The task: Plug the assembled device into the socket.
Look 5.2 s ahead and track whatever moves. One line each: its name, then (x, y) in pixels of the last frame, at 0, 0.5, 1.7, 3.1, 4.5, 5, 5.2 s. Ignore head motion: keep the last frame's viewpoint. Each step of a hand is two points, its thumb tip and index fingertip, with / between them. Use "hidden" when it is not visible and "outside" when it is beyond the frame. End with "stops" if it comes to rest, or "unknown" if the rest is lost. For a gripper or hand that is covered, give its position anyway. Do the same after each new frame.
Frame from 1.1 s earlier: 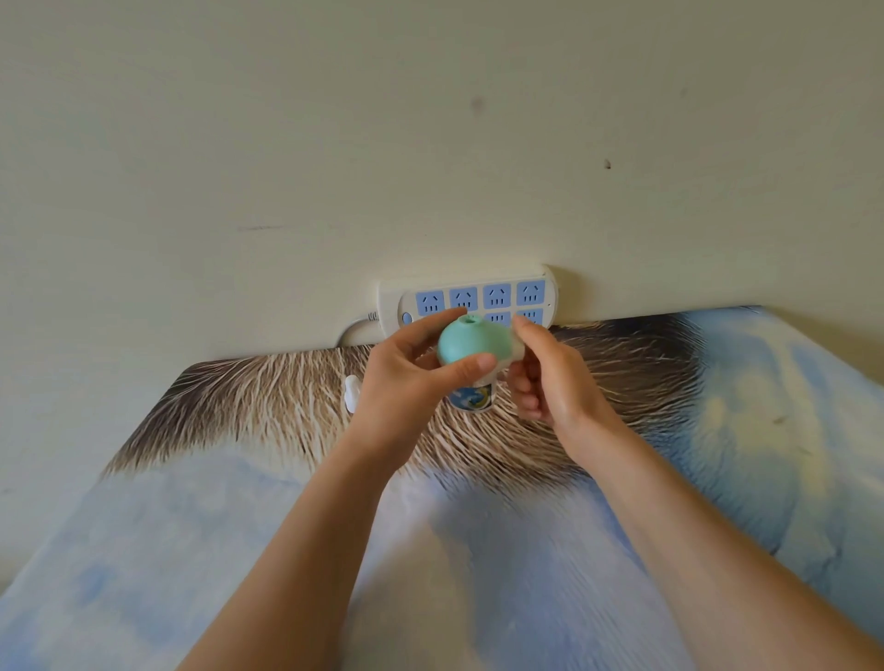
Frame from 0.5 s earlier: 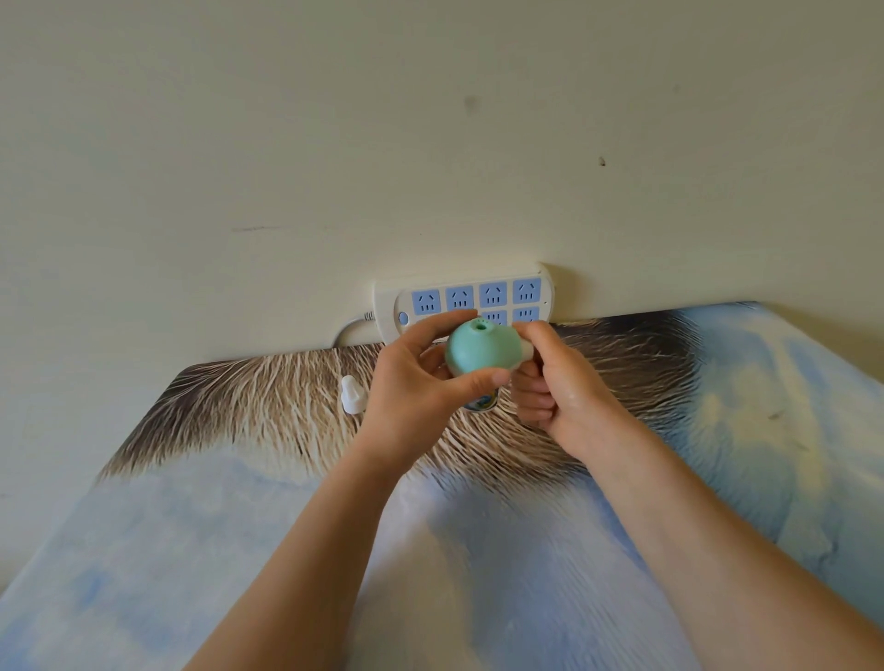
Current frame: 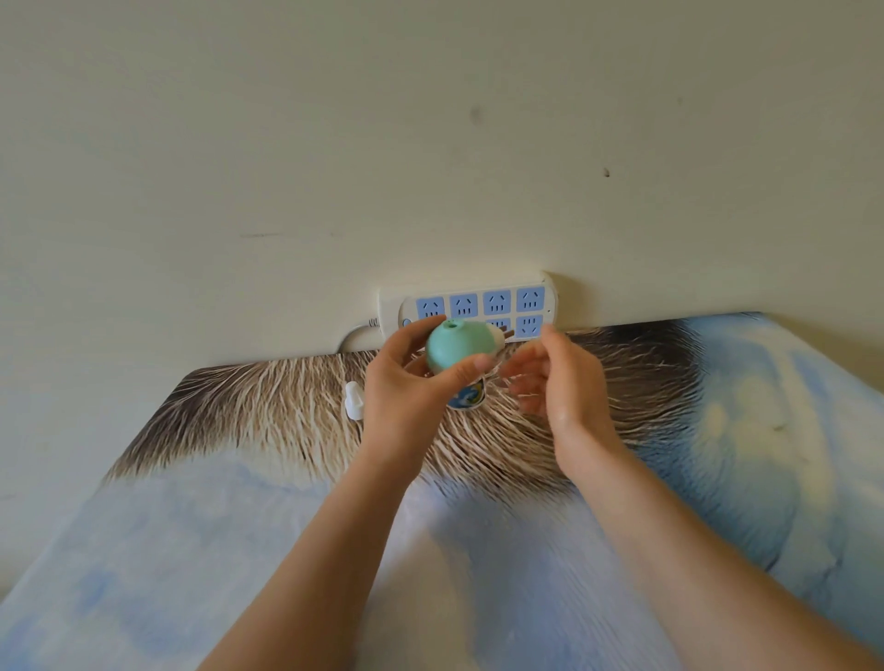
green plug-in mosquito repellent with bottle: (461, 356) (466, 354) (469, 342) stops
left hand: (493, 357)/(448, 317) (450, 352)/(450, 324) (461, 351)/(441, 326) (462, 339)/(441, 322) (463, 355)/(447, 310) (468, 350)/(446, 310) (450, 375)/(448, 318)
right hand: (542, 329)/(509, 362) (468, 360)/(471, 332) (471, 346)/(482, 315) (477, 333)/(488, 305) (477, 352)/(483, 307) (479, 341)/(481, 305) (497, 338)/(488, 305)

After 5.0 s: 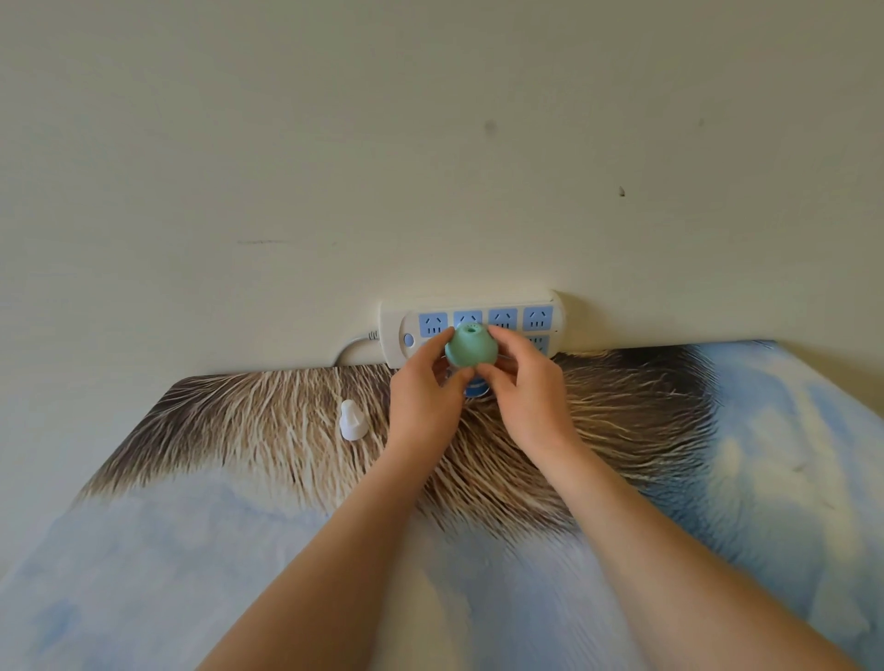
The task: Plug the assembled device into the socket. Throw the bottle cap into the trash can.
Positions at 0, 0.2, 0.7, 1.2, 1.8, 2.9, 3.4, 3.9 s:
white bottle cap: (352, 421) (352, 421) (352, 421) (352, 421) (375, 394) outside outside hidden
left hand: (472, 370)/(450, 327) (452, 395)/(451, 336) (408, 363)/(418, 309) (334, 404)/(330, 384) (384, 385)/(384, 376) outside outside outside
right hand: (483, 361)/(487, 324) (502, 359)/(493, 324) (510, 332)/(495, 313) (385, 403)/(374, 381) (389, 373)/(390, 384) outside outside outside

